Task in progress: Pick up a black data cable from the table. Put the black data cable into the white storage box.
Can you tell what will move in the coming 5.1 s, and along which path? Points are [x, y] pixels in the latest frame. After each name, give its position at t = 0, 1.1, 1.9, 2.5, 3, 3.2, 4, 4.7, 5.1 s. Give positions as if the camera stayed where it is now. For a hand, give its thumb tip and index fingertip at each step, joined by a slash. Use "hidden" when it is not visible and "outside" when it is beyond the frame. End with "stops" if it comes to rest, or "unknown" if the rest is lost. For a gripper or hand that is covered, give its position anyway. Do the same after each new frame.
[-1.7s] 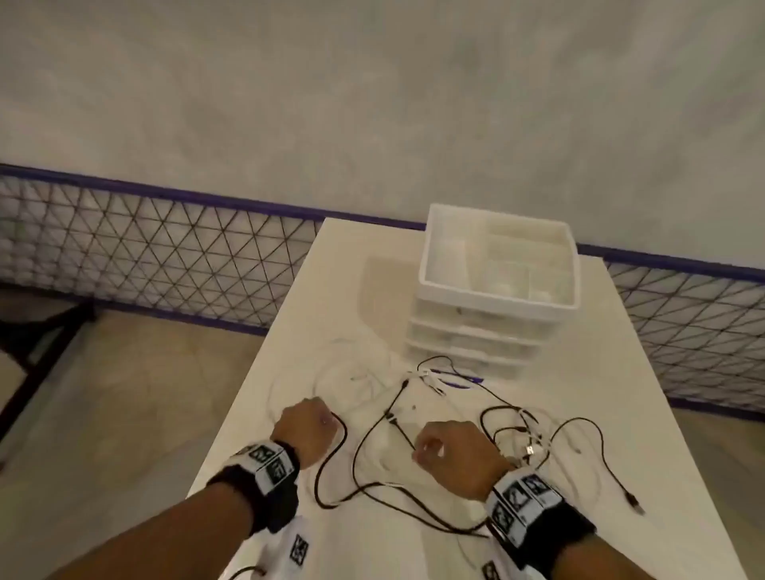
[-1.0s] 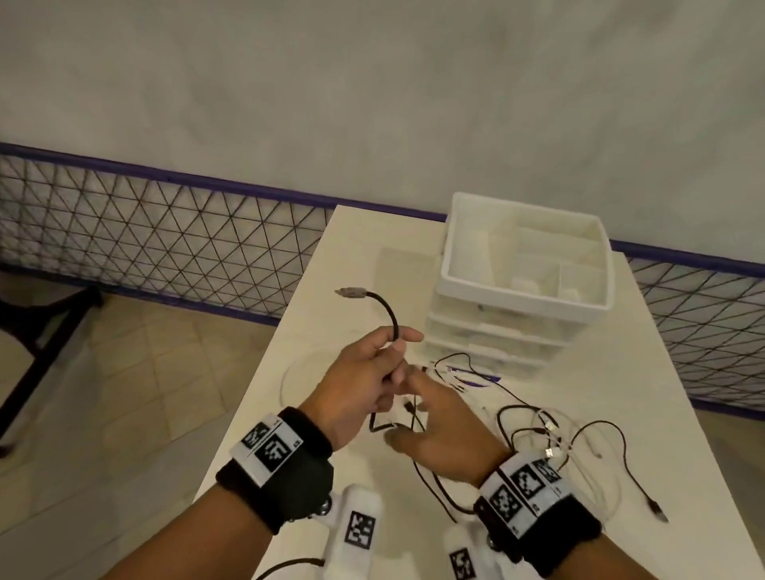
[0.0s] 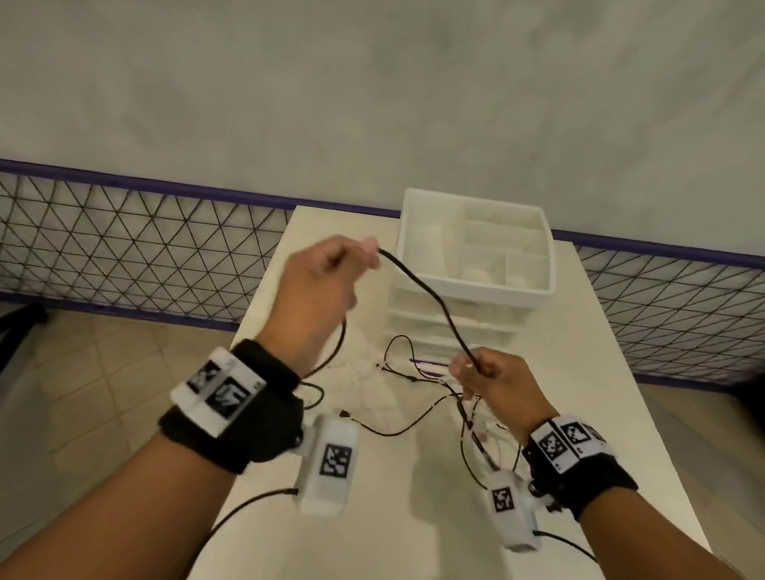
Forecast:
tangled bunch of black and white data cables: [424, 383] [431, 396] [425, 408] [424, 396] [422, 403] [417, 408] [400, 376] [394, 380] [417, 393]
left hand: [372, 246]/[379, 267] [351, 295]/[361, 286] [267, 250]/[280, 257] [297, 228]/[292, 234] [305, 295]/[290, 316] [288, 368]/[287, 379] [395, 296]/[380, 316] [329, 257]/[339, 266] [249, 218]/[261, 232]
right hand: [450, 366]/[453, 371] [504, 320]/[489, 305] [527, 388]/[524, 388] [508, 351]/[503, 363] [563, 369]/[573, 322] [509, 414]/[505, 387] [411, 327]/[419, 278] [389, 329]/[372, 323] [505, 337]/[504, 363]

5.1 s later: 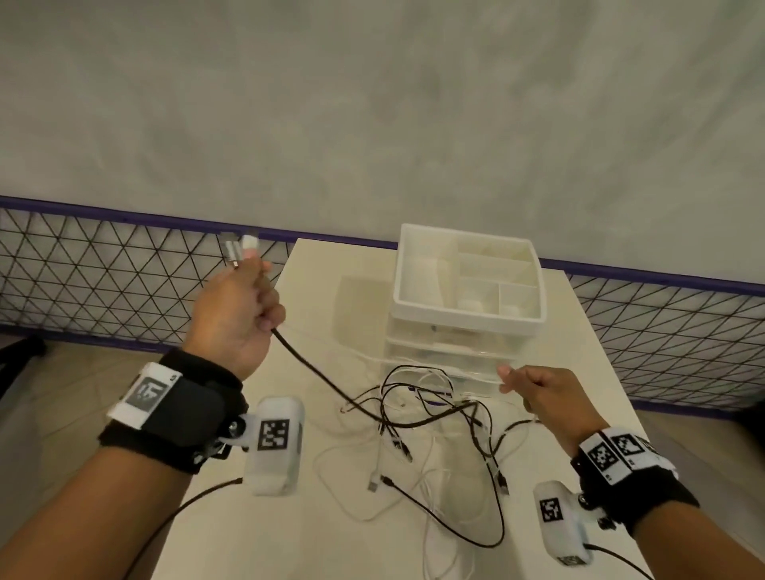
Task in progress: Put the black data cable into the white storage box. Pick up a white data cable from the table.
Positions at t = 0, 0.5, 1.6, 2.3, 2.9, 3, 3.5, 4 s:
tangled bunch of black and white data cables: [416, 421] [426, 434] [415, 429] [396, 434] [419, 427] [418, 430] [416, 428] [425, 432]
left hand: [256, 255]/[268, 268] [374, 302]/[351, 318] [315, 341]/[323, 347] [266, 359]/[266, 371] [260, 266]/[279, 282] [283, 269]/[298, 287] [278, 238]/[299, 262] [405, 296]/[416, 326]
right hand: [500, 365]/[500, 391] [472, 334]/[471, 356] [391, 478]/[369, 449] [404, 425]/[372, 375] [505, 327]/[496, 336] [510, 306]/[497, 308] [441, 356]/[446, 375] [410, 320]/[407, 327]

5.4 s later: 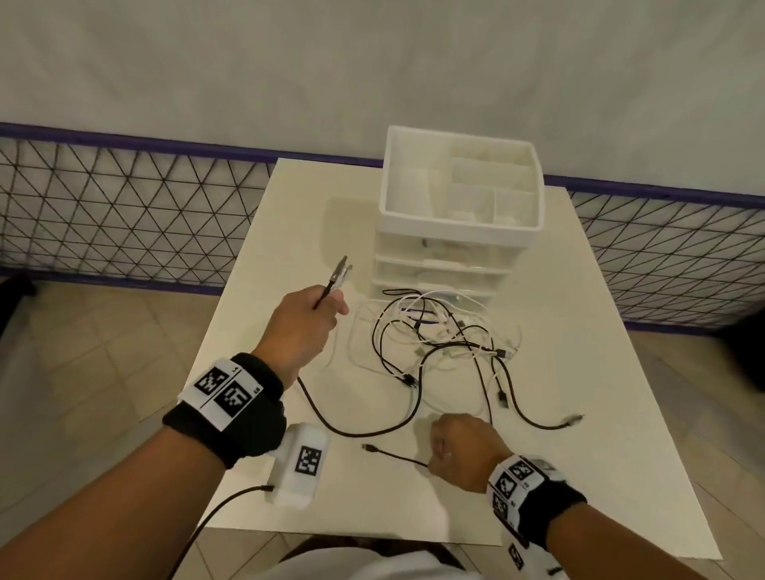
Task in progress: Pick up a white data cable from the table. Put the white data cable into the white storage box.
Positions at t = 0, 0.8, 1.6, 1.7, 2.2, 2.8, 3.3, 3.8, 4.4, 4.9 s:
tangled bunch of black and white data cables: [428, 359] [400, 364] [407, 367] [407, 367] [395, 346] [412, 338] [406, 354] [381, 363] [369, 363] [388, 355]
left hand: [336, 290]/[345, 314] [321, 327]/[303, 346] [311, 293]/[307, 303] [314, 300]/[303, 312] [307, 275]/[310, 286] [343, 251]/[333, 271] [322, 270]/[328, 286] [323, 318]/[318, 329] [306, 301]/[304, 314] [319, 268]/[316, 304]
right hand: [430, 458]/[438, 457] [394, 334]/[389, 333] [439, 313]/[437, 330] [450, 319]/[447, 323] [437, 251]/[429, 257] [558, 126]/[558, 120] [512, 308]/[510, 287] [425, 325]/[416, 304] [404, 339]/[389, 329] [423, 270]/[444, 299]

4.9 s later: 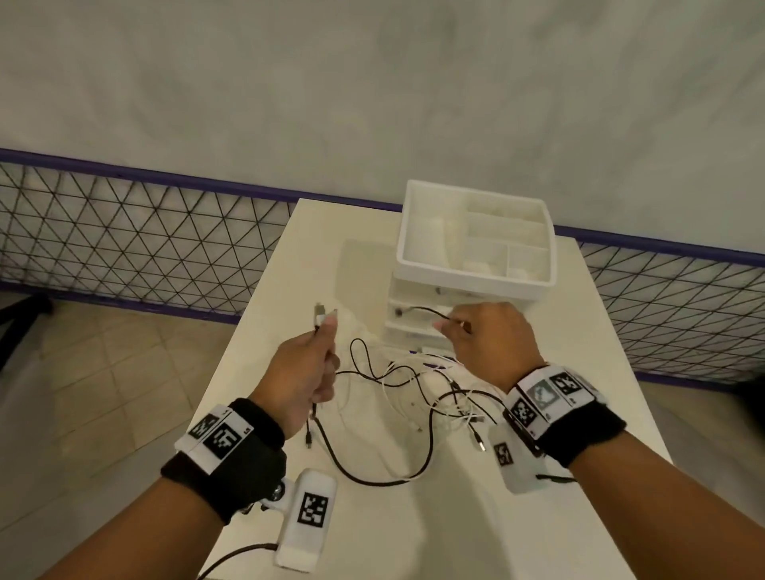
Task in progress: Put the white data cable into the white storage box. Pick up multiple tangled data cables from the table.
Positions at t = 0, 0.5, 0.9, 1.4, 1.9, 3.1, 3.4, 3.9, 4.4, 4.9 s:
tangled bunch of black and white data cables: [400, 404] [411, 405] [442, 408] [414, 412] [396, 411] [413, 399] [419, 408] [416, 410] [409, 407] [379, 392]
left hand: [337, 313]/[333, 349] [258, 273]/[263, 280] [428, 298]/[434, 319] [337, 322]/[343, 333] [341, 364]/[339, 373] [247, 254]/[263, 272] [390, 294]/[397, 308] [379, 278]/[383, 293] [314, 272]/[324, 282] [262, 254]/[277, 275]
right hand: [437, 320]/[457, 350] [512, 378]/[510, 390] [429, 319]/[436, 329] [530, 434]/[552, 447] [428, 414]/[434, 410] [539, 396]/[572, 426] [469, 379]/[487, 386] [442, 366]/[429, 380] [552, 357]/[567, 340] [444, 417]/[444, 428]

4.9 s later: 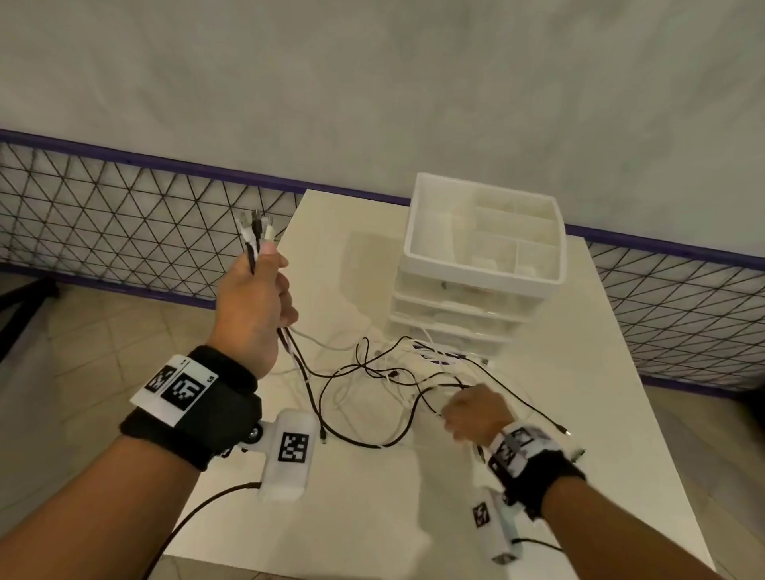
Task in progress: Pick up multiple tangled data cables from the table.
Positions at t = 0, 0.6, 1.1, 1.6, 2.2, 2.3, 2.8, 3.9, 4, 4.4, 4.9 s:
tangled bunch of black and white data cables: [382, 385] [413, 397] [419, 396] [432, 395] [434, 400] [435, 399] [426, 401] [424, 408] [426, 401] [420, 384] [434, 389]
left hand: [269, 242]/[284, 263] [383, 249]/[401, 283] [258, 242]/[274, 264] [387, 230]/[376, 252] [336, 285]/[334, 295] [340, 298]/[346, 302] [388, 331]/[391, 359] [403, 273]/[407, 282] [359, 237]/[366, 247] [289, 206]/[304, 228] [348, 200]/[355, 226]
right hand: [447, 413]/[446, 424] [410, 337]/[394, 358] [536, 364]/[561, 401] [489, 256]/[500, 285] [610, 410]/[620, 421] [594, 412]/[603, 408] [522, 406]/[533, 411] [443, 339]/[445, 344] [474, 343]/[478, 366] [536, 324]/[541, 350] [517, 286]/[518, 316]

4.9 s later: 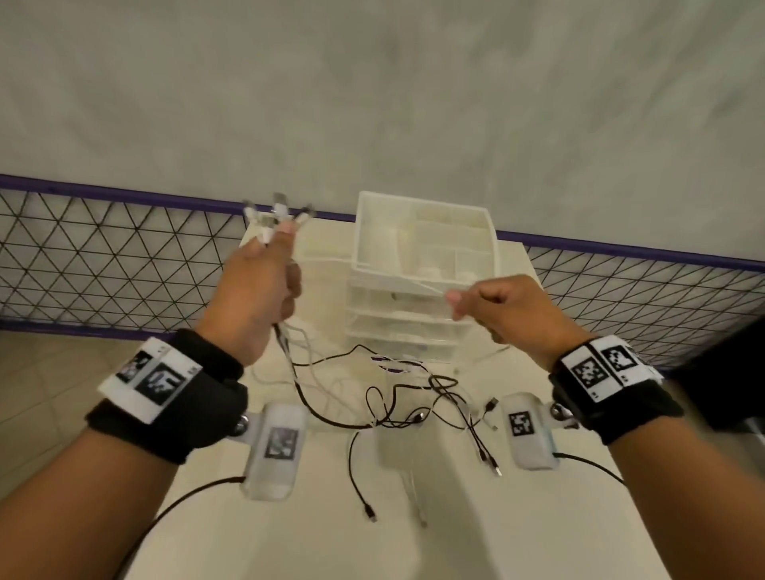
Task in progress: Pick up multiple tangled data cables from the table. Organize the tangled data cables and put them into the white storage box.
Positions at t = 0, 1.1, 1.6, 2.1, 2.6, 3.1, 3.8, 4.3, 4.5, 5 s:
tangled bunch of black and white data cables: [382, 395] [378, 410] [381, 400] [379, 406] [388, 395] [391, 397] [390, 416] [384, 397] [381, 397] [374, 391]
left hand: [286, 222]/[295, 246] [294, 306]/[302, 319] [283, 287]/[291, 300] [277, 306]/[285, 315] [248, 277]/[258, 291] [270, 276]/[281, 284] [360, 300]/[364, 302] [265, 253]/[281, 279] [298, 266]/[301, 276] [258, 257]/[262, 271]
right hand: [449, 291]/[456, 318] [461, 423]/[479, 431] [473, 392]/[470, 397] [474, 418]/[477, 417] [531, 315]/[522, 303] [499, 280]/[491, 263] [383, 361]/[392, 380] [492, 427]/[469, 415] [454, 436]/[418, 412] [488, 436]/[478, 430]

